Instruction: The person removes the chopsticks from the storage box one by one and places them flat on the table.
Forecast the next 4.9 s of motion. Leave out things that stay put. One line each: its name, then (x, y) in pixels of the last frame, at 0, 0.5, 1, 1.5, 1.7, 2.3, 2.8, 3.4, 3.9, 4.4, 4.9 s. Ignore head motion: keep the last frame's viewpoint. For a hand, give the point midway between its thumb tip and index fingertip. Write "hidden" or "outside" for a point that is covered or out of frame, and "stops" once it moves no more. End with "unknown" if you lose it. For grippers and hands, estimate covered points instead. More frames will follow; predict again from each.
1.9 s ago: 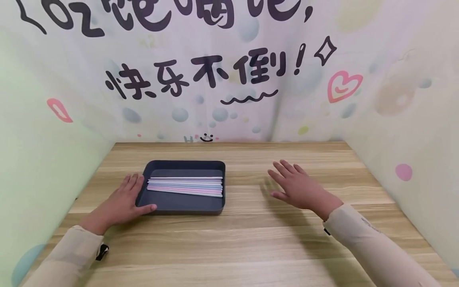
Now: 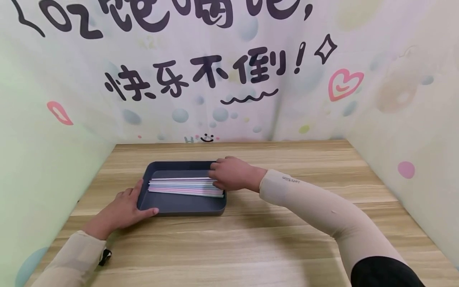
right hand: (213, 181) (205, 176) (198, 169) (194, 164) (193, 163) (189, 166) (190, 172) (190, 177) stops

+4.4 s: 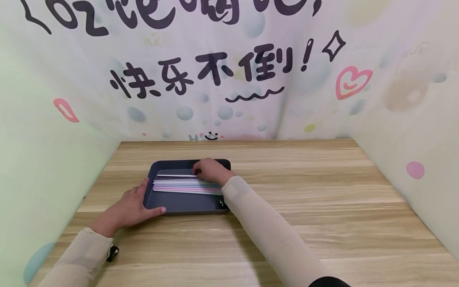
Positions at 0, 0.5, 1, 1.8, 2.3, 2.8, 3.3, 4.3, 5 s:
pale pink chopstick: (193, 176) (193, 176) (194, 176) (191, 176) (189, 171) (187, 167) (196, 165) (240, 166) (264, 174)
right hand: (195, 176) (195, 176) (195, 177) (193, 175) (190, 171) (190, 167) (200, 164) (243, 167) (266, 174)

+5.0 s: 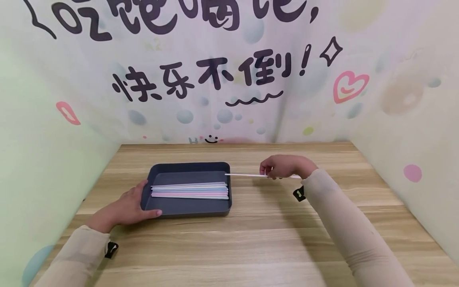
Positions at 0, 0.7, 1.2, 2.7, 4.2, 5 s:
pale pink chopstick: (264, 176) (274, 197) (277, 207) (275, 213) stops
right hand: (266, 176) (284, 196) (287, 204) (285, 207) (285, 206) (261, 189)

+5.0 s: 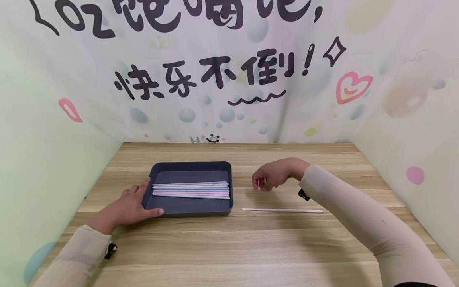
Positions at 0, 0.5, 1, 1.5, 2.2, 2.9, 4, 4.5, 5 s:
right hand: (263, 189) (239, 183) (220, 177) (201, 177) (189, 176) (189, 183) stops

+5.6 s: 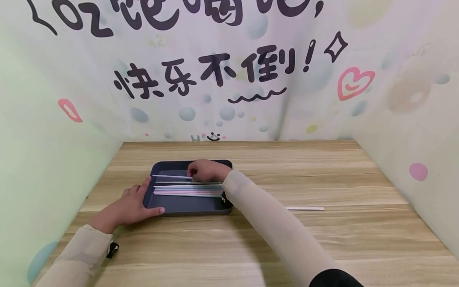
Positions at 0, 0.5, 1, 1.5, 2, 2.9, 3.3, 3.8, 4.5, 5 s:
purple chopstick: (189, 178) (190, 172) (192, 168) (203, 166) (224, 167) (261, 183) (275, 191) (279, 200) (280, 202) (279, 205)
right hand: (191, 178) (190, 173) (193, 169) (203, 166) (225, 168) (261, 184) (276, 191) (281, 199) stops

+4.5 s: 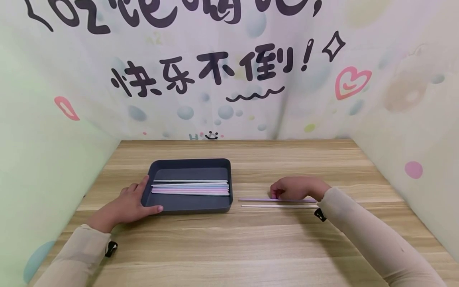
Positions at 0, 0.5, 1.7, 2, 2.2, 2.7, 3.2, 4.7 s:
right hand: (279, 198) (279, 199) (260, 187) (248, 183) (240, 181) (219, 174) (203, 171) (189, 180)

